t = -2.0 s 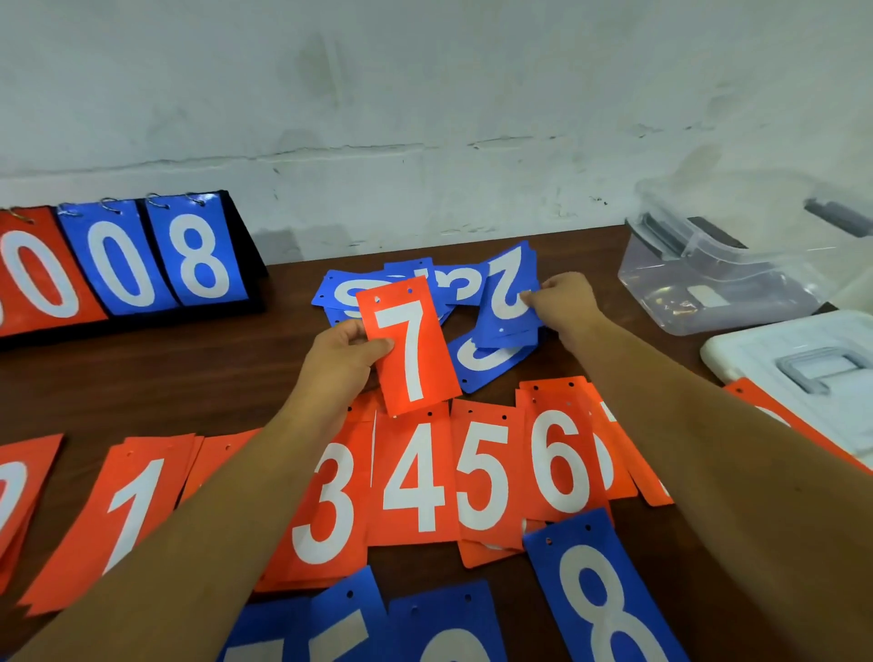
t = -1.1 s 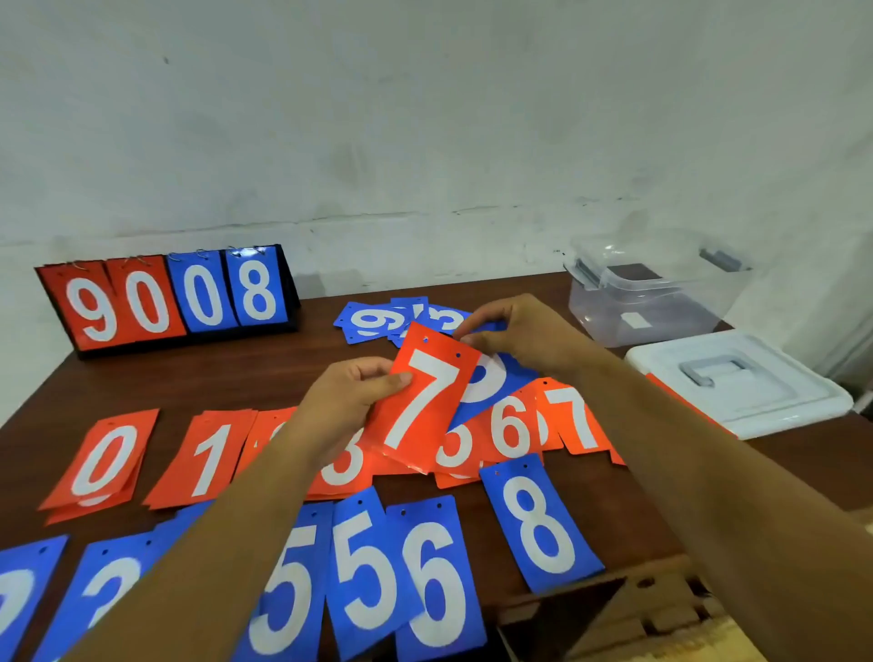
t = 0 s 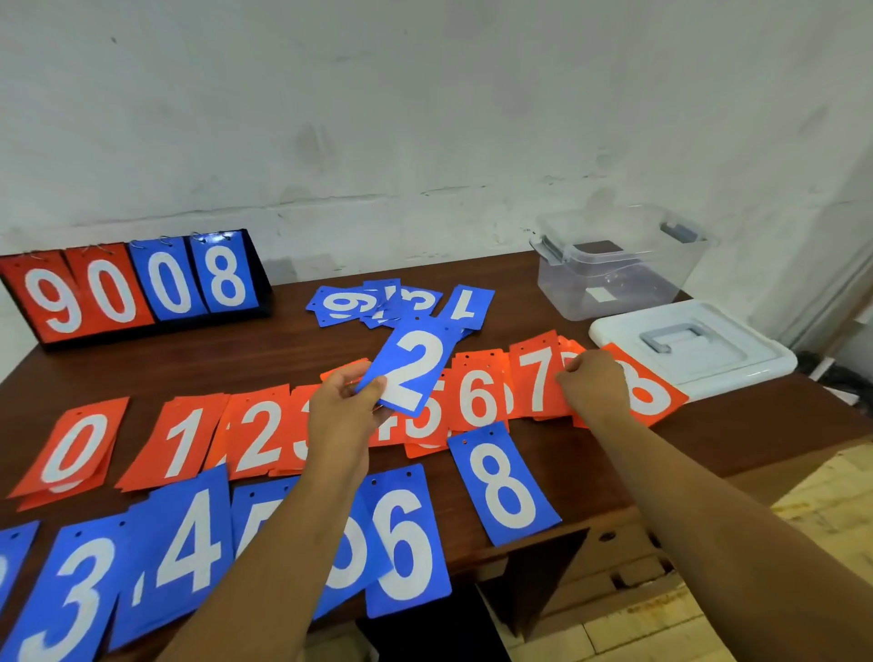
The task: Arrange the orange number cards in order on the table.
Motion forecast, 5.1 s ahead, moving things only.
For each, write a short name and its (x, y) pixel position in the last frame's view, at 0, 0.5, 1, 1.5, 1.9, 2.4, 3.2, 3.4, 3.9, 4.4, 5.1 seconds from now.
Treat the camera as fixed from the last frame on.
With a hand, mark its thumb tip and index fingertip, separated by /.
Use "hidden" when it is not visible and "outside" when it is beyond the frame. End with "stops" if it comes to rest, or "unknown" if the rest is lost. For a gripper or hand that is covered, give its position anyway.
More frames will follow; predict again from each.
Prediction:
blue 2 card: (412, 364) (388, 375) (230, 442) (48, 571) (37, 582) (26, 581) (0, 587) stops
blue 9 card: (345, 303) (345, 303) (345, 303) (345, 303) (345, 303) (345, 303) (345, 303) (349, 302) (352, 301) (335, 315) (288, 388)
blue 1 card: (467, 306) (467, 306) (467, 306) (467, 306) (467, 306) (467, 306) (467, 306) (467, 306) (471, 300) (457, 313) (367, 442)
left hand: (382, 374)/(369, 364) (365, 404)/(350, 404) (104, 509)/(118, 505) outside outside outside (322, 334)/(318, 324) (343, 324)/(336, 298) (327, 312)/(327, 314) (316, 312)/(314, 309) (264, 401)/(273, 388)
right hand: (564, 370)/(574, 365) (423, 334)/(421, 354) (219, 431)/(227, 429) outside/(17, 508) (7, 567)/(22, 516) outside (397, 337)/(416, 321) (402, 348)/(419, 330) (414, 317)/(429, 309) (456, 317)/(472, 310) (365, 412)/(362, 395)

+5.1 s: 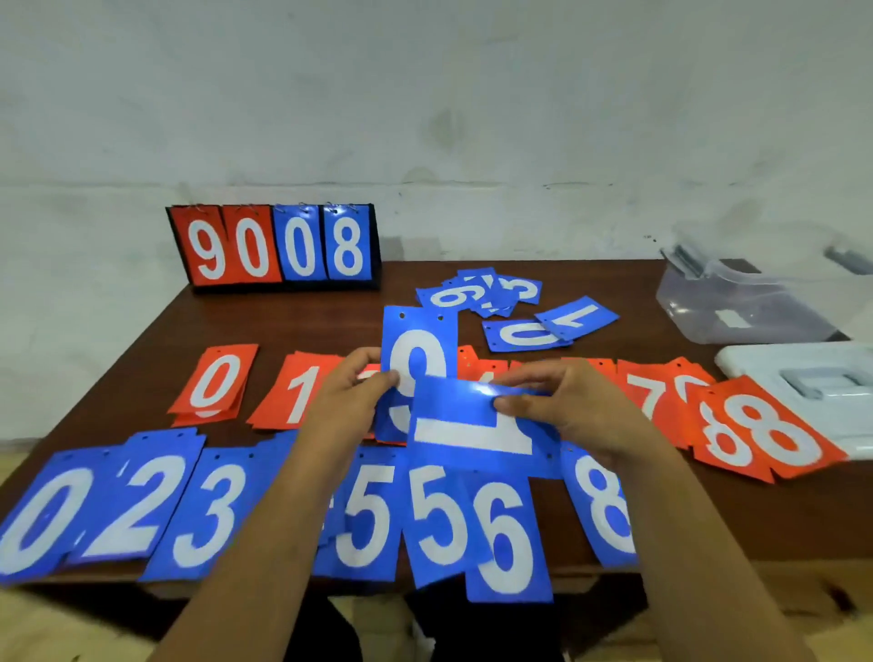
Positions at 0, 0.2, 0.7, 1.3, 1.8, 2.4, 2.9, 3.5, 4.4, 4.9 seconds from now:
blue 9 card: (416, 363) (435, 406) (383, 408) (286, 439) (147, 473) (256, 453) (347, 406) (648, 469) (661, 506) (661, 506)
blue 1 card: (480, 430) (471, 467) (431, 429) (72, 450) (26, 482) (146, 489) (138, 497) stops
blue 0 card: (48, 513) (48, 513) (48, 513) (48, 513) (48, 513) (69, 495) (75, 490) stops
left hand: (394, 372)/(405, 361) (421, 430)/(423, 407) (380, 452)/(384, 432) (23, 497)/(30, 485) outside (85, 521)/(78, 512) (275, 441)/(277, 444) (602, 536)/(602, 493) (507, 349)/(505, 339) (495, 326)/(496, 306)
right hand: (495, 402)/(491, 384) (470, 434)/(477, 407) (430, 438)/(426, 455) (301, 430)/(301, 447) (157, 462)/(175, 466) (261, 450)/(271, 433) (362, 405)/(380, 426) (672, 469)/(691, 462) (597, 373)/(611, 362) (584, 323)/(582, 311)

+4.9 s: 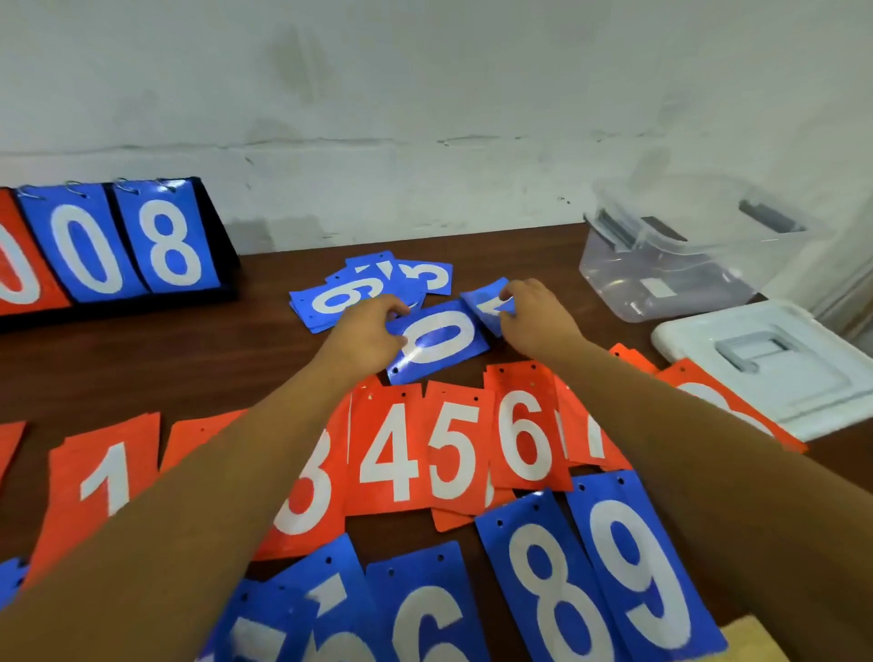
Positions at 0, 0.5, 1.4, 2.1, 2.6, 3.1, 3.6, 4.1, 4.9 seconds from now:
blue 0 card: (435, 340) (387, 344) (356, 490) outside outside outside outside outside hidden
blue 1 card: (491, 303) (496, 321) (451, 428) (203, 638) outside outside outside outside hidden
left hand: (400, 336)/(399, 307) (356, 290)/(367, 297) (341, 388)/(310, 382) (147, 603)/(131, 570) outside outside outside outside (330, 315)/(305, 279)
right hand: (509, 316)/(505, 299) (482, 318)/(469, 293) (480, 386)/(477, 394) (286, 564)/(260, 606) (88, 575)/(77, 590) outside outside outside (372, 342)/(388, 327)

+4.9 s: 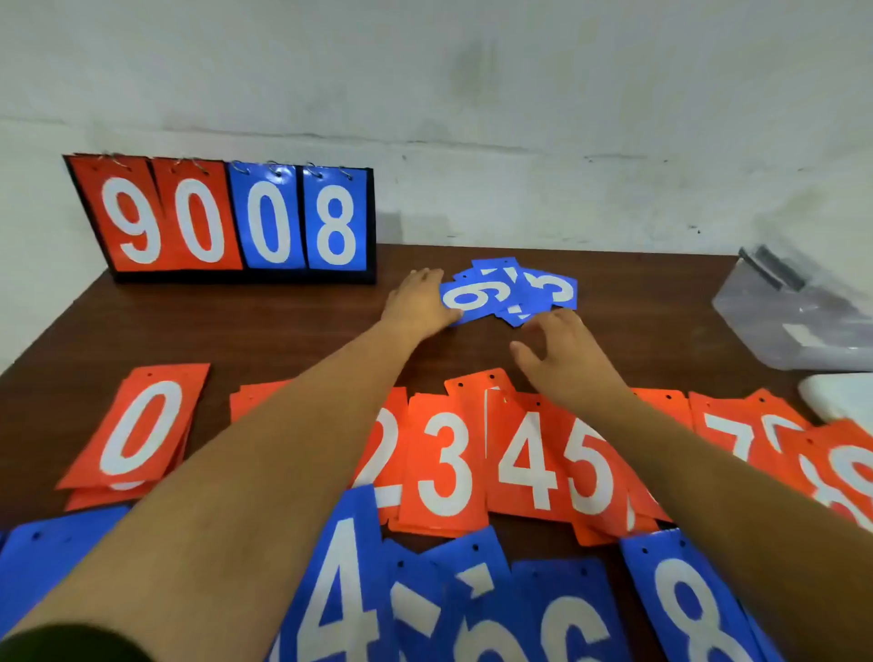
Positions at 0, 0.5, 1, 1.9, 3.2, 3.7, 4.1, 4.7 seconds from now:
blue 6 card: (472, 295) (444, 305) (415, 283) (472, 413) (506, 478) (579, 529) (571, 622) (549, 612)
blue 7 card: (521, 296) (510, 293) (534, 261) (531, 460) (696, 595) (668, 594) stops
blue 5 card: (482, 601) (482, 601) (482, 601) (482, 601) (482, 601) (482, 601) (472, 622) (450, 592)
left hand: (459, 312)/(438, 274) (397, 301)/(402, 299) (381, 309)/(381, 309) (491, 512)/(481, 468) (520, 552)/(497, 533) (580, 614)/(589, 600) (519, 635)/(495, 592) outside/(497, 594)
right hand: (513, 345)/(525, 333) (498, 300)/(526, 287) (548, 283)/(551, 281) (575, 478)/(565, 477) (749, 591)/(759, 592) (720, 556)/(698, 560) (628, 630)/(638, 588) (597, 618)/(609, 566)

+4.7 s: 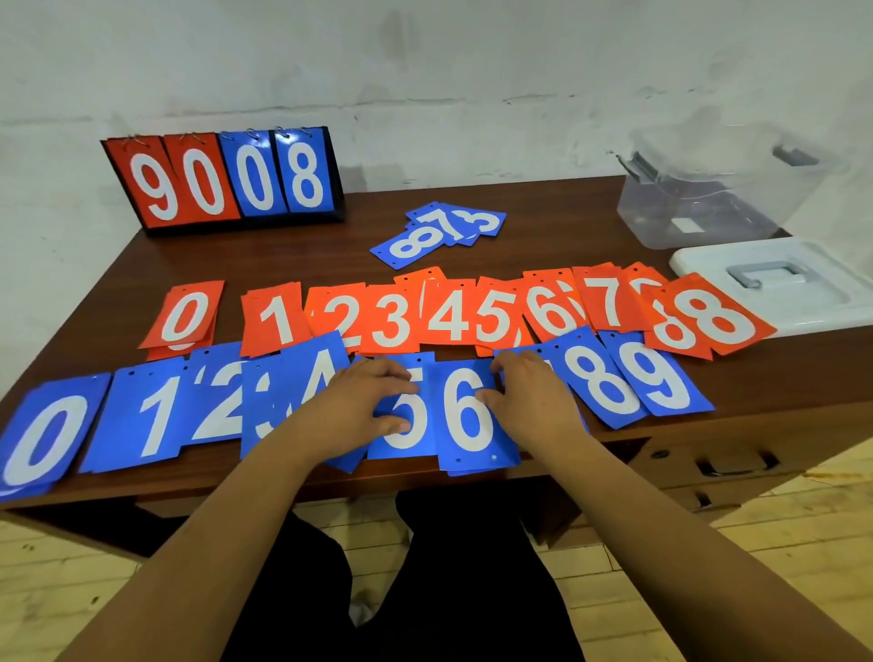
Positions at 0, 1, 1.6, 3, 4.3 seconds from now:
blue 6 card: (471, 414) (467, 379) (485, 372) (502, 385) (502, 385)
blue 8 card: (411, 244) (411, 244) (411, 244) (390, 224) (439, 286)
blue 7 card: (442, 222) (442, 222) (442, 222) (445, 228) (500, 275)
blue 5 card: (404, 410) (424, 405) (434, 394) hidden (461, 392)
blue 5 card: (348, 453) (382, 409) (397, 399) (412, 394) (412, 394)
blue 4 card: (311, 382) (330, 376) (337, 387) stops
left hand: (407, 421)/(420, 383) (391, 442)/(392, 403) (353, 412)/(350, 376) (371, 220)/(369, 226) (431, 288)/(419, 281)
right hand: (479, 384)/(493, 362) (420, 418)/(416, 386) (419, 422)/(416, 389) (454, 220)/(475, 213) (516, 286)/(511, 297)

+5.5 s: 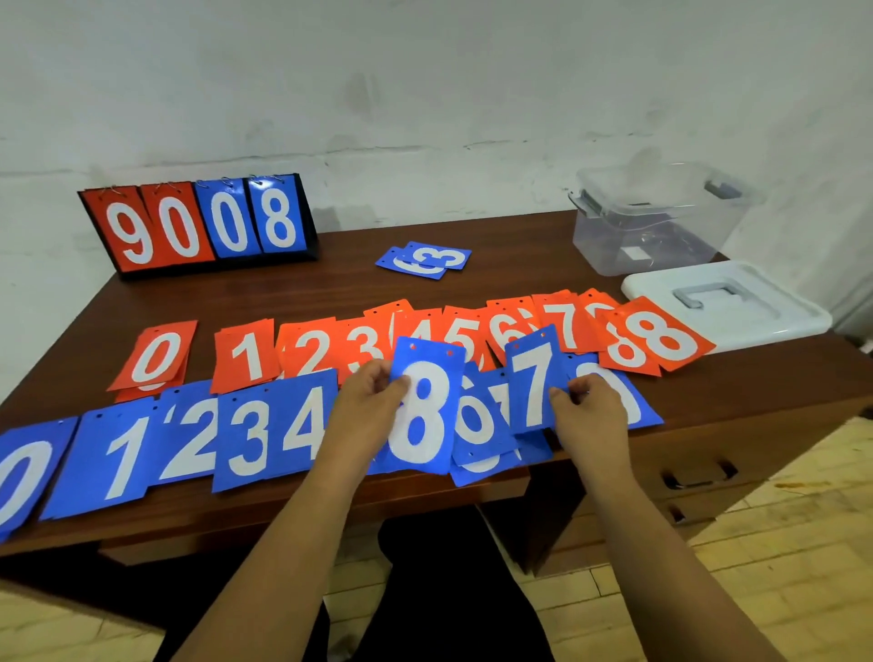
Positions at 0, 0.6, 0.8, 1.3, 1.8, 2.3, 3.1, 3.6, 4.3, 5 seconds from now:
blue 8 card: (421, 405) (438, 402) (453, 399) (547, 376) (602, 384) (624, 381) (607, 376) (571, 403) (593, 431) (593, 431)
blue 7 card: (535, 379) (527, 387) (518, 408) (529, 434) (515, 387) (508, 390) (510, 409) (512, 417) (524, 428) (524, 428)
left hand: (407, 369)/(406, 377) (422, 367)/(417, 373) (432, 364)/(427, 373) (505, 361)/(506, 363) (570, 415)/(568, 380) (587, 418)/(593, 388) (561, 408)/(562, 394) (548, 398)/(551, 390) (400, 265)/(392, 260) (366, 255)/(365, 251)
right hand: (554, 385)/(566, 385) (559, 383)/(566, 393) (541, 409)/(556, 416) (571, 356)/(577, 361) (630, 365)/(630, 373) (647, 361)/(649, 371) (633, 352)/(641, 359) (593, 383)/(607, 381) (465, 268)/(478, 257) (435, 269)/(452, 257)

